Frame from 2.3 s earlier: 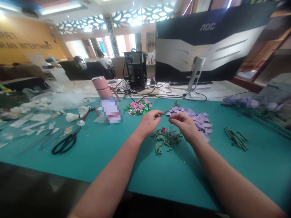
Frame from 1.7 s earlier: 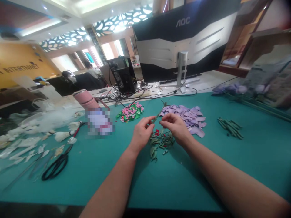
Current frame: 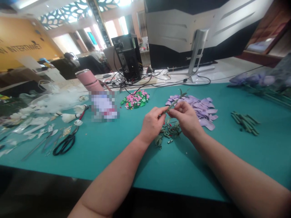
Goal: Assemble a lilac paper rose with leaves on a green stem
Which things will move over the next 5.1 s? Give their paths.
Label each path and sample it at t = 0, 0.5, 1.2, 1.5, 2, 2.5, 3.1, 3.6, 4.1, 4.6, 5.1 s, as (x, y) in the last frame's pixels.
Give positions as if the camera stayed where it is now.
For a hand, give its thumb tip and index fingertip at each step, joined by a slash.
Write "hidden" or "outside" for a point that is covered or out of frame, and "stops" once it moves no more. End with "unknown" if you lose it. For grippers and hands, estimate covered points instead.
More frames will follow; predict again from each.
long green stem with star-shaped calyx: (165, 111) (154, 105) (150, 104) (151, 106) (151, 105) (151, 105) (149, 114) (150, 120) (151, 121) (148, 117) (147, 114)
green star-shaped sepal piece: hidden hidden hidden hidden hidden hidden (177, 130) (178, 130) (180, 137) (180, 140) (180, 140)
left hand: (165, 115)/(169, 108) (153, 109)/(156, 100) (151, 108)/(153, 99) (152, 109)/(154, 102) (151, 108)/(153, 101) (150, 109)/(153, 102) (156, 118)/(154, 117) (155, 129)/(151, 124) (157, 130)/(153, 125) (153, 122)/(151, 121) (151, 118)/(151, 119)
right hand: (169, 111)/(176, 109) (160, 140)/(155, 141) (160, 126)/(156, 127) (160, 126)/(157, 126) (173, 118)/(167, 117) (166, 122)/(160, 122) (176, 122)/(176, 122) (183, 129)/(180, 130) (183, 133)/(179, 135) (182, 121)/(178, 123) (184, 120)/(179, 120)

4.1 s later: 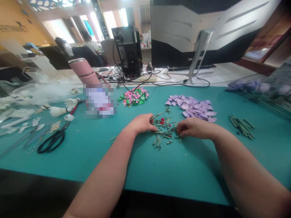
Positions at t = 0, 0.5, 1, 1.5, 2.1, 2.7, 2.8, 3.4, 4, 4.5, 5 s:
long green stem with star-shaped calyx: (150, 119) (147, 116) (147, 112) (147, 111) (149, 115) (152, 115) (145, 109) (164, 103) (171, 99) (159, 106) (154, 92)
left hand: (156, 129)/(152, 123) (152, 121)/(150, 120) (151, 116)/(151, 117) (149, 115)/(150, 115) (150, 121)/(151, 121) (154, 121)/(151, 120) (150, 111)/(146, 114) (106, 94)/(106, 93) (90, 97)/(90, 99) (146, 93)/(149, 95) (165, 90)/(167, 89)
right hand: (183, 134)/(179, 136) (182, 121)/(178, 123) (184, 121)/(178, 120) (184, 118)/(178, 118) (178, 117)/(172, 117) (174, 122)/(168, 121) (174, 122)/(168, 121) (155, 130)/(159, 140) (159, 124)/(162, 132) (152, 129)/(155, 138) (172, 108)/(165, 112)

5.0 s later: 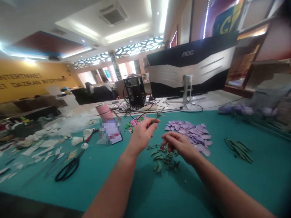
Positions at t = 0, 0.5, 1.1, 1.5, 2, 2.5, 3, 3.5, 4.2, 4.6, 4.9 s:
long green stem with star-shaped calyx: (150, 126) (157, 141) (158, 141) (156, 138) (160, 139) (153, 140) (146, 140) (147, 141) (153, 134) (158, 136) (159, 136)
left hand: (157, 125)/(159, 123) (163, 144)/(164, 136) (160, 142)/(162, 142) (159, 140)/(159, 138) (162, 141)/(163, 139) (157, 135)/(160, 133) (149, 130)/(152, 129) (152, 132)/(155, 131) (155, 135)/(158, 136) (159, 137)/(162, 135) (160, 138)/(164, 136)
right hand: (165, 136)/(162, 139) (172, 130)/(174, 133) (176, 128)/(177, 131) (169, 135)/(169, 135) (163, 140)/(165, 141) (170, 134)/(172, 137) (183, 149)/(180, 150) (183, 156)/(179, 158) (161, 146)/(164, 146) (162, 140)/(164, 140) (164, 139)/(166, 139)

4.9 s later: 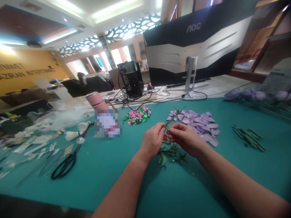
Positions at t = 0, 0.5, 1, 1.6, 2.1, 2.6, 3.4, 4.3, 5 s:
long green stem with star-shaped calyx: (163, 127) (161, 131) (166, 129) (165, 129) (164, 128) (165, 128) (163, 125) (151, 133) (149, 132)
left hand: (164, 129)/(168, 126) (169, 131)/(170, 127) (171, 132)/(169, 130) (169, 130)/(167, 130) (168, 129)/(166, 127) (167, 129)/(167, 127) (166, 127)/(164, 125) (151, 118)/(156, 123) (148, 116)/(153, 121)
right hand: (170, 130)/(172, 130) (170, 129)/(172, 131) (170, 131)/(171, 133) (170, 130)/(171, 132) (172, 125)/(170, 130) (171, 125)/(171, 131) (172, 124)/(168, 130) (183, 123)/(179, 123) (252, 136)/(255, 133)

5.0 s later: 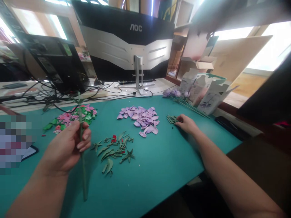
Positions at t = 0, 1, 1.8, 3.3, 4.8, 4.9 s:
long green stem with star-shaped calyx: (82, 143) (83, 144) (81, 145) (93, 148) stops
left hand: (82, 122)/(88, 128) (80, 121)/(86, 128) (80, 120)/(87, 129) (98, 128)/(105, 131) stops
right hand: (176, 123)/(177, 121) (174, 124)/(175, 127) (165, 135)/(166, 136) (132, 136)/(127, 137) (128, 135)/(125, 138) (127, 139)/(123, 142)

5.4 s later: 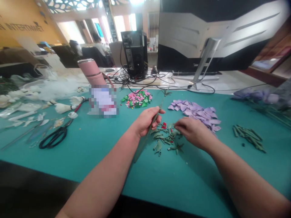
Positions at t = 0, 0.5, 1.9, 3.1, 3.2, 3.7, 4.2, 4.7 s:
long green stem with star-shaped calyx: (152, 122) (151, 121) (147, 118) (147, 120) (148, 120) (150, 118) (151, 118) (156, 111)
left hand: (159, 107)/(164, 113) (159, 107)/(163, 114) (152, 103)/(157, 109) (154, 104)/(160, 111) (154, 104)/(160, 111) (158, 105)/(159, 111) (158, 108)/(159, 114) (160, 110)/(159, 118)
right hand: (176, 126)/(175, 129) (182, 121)/(180, 123) (172, 129)/(166, 130) (162, 150)/(163, 156) (162, 150)/(163, 155) (186, 122)/(182, 124) (180, 134)/(181, 136) (177, 131)/(179, 132)

